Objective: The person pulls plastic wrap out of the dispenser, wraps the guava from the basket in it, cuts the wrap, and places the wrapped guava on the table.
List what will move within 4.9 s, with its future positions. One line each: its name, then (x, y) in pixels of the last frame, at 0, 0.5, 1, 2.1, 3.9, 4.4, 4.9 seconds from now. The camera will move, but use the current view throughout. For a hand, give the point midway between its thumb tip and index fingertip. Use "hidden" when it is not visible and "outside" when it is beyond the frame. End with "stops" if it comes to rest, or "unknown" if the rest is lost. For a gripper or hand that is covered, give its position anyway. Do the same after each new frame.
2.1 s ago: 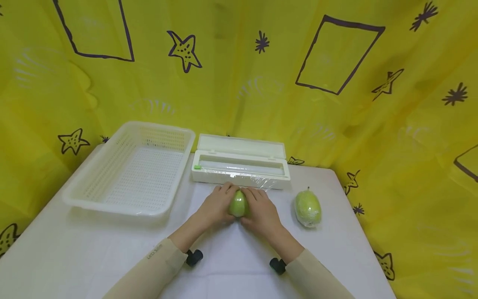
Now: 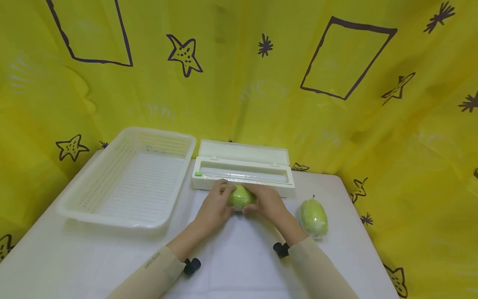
left hand: (239, 199) (243, 199) (242, 198) (244, 198) (230, 212) (227, 195) (209, 197)

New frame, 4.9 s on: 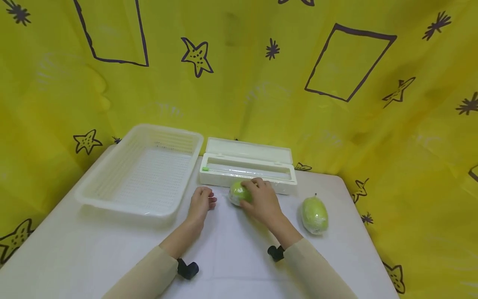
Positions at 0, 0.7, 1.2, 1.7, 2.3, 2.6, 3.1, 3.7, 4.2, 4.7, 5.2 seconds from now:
small green slide cutter: (205, 169) (205, 169) (206, 168) hidden hidden hidden hidden hidden hidden hidden (295, 180)
left hand: (215, 192) (204, 174) (207, 168) (208, 168) (208, 169) (210, 166) (210, 167) (210, 167) (209, 167) (210, 167) (228, 183)
right hand: (245, 193) (220, 172) (206, 169) (211, 169) (222, 171) (223, 171) (231, 171) (238, 173) (292, 182) (296, 181) (300, 184)

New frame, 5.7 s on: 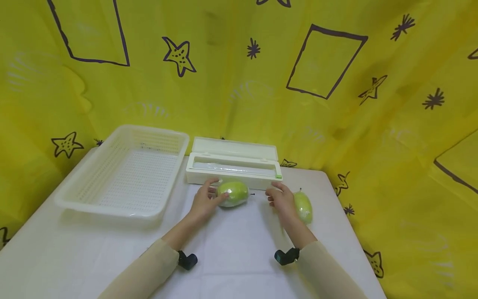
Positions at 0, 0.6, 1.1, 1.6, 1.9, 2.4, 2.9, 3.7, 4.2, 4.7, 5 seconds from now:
green guava in plastic wrap: (233, 194) (232, 195) (231, 189) (226, 192) (229, 195) (225, 197) (224, 197) (223, 199) (221, 198) (217, 197) (221, 198)
left hand: (227, 187) (230, 189) (230, 185) (236, 192) (237, 195) (231, 188) (230, 188) (232, 191) (227, 184) (220, 181) (206, 177)
right hand: (272, 187) (244, 197) (230, 206) (238, 199) (245, 187) (236, 189) (233, 191) (236, 195) (233, 190) (222, 190) (229, 194)

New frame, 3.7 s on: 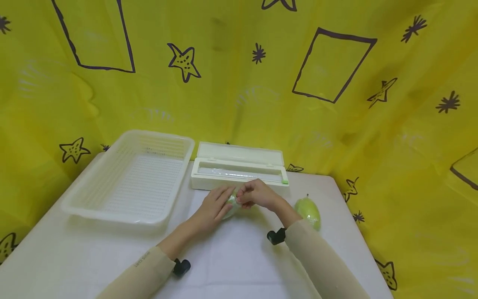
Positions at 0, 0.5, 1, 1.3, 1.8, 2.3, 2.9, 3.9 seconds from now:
left hand: (237, 197) (232, 190) (225, 186) (210, 183) (230, 194) (235, 192) (237, 191) unknown
right hand: (241, 201) (238, 196) (227, 196) (234, 200) (243, 200) stops

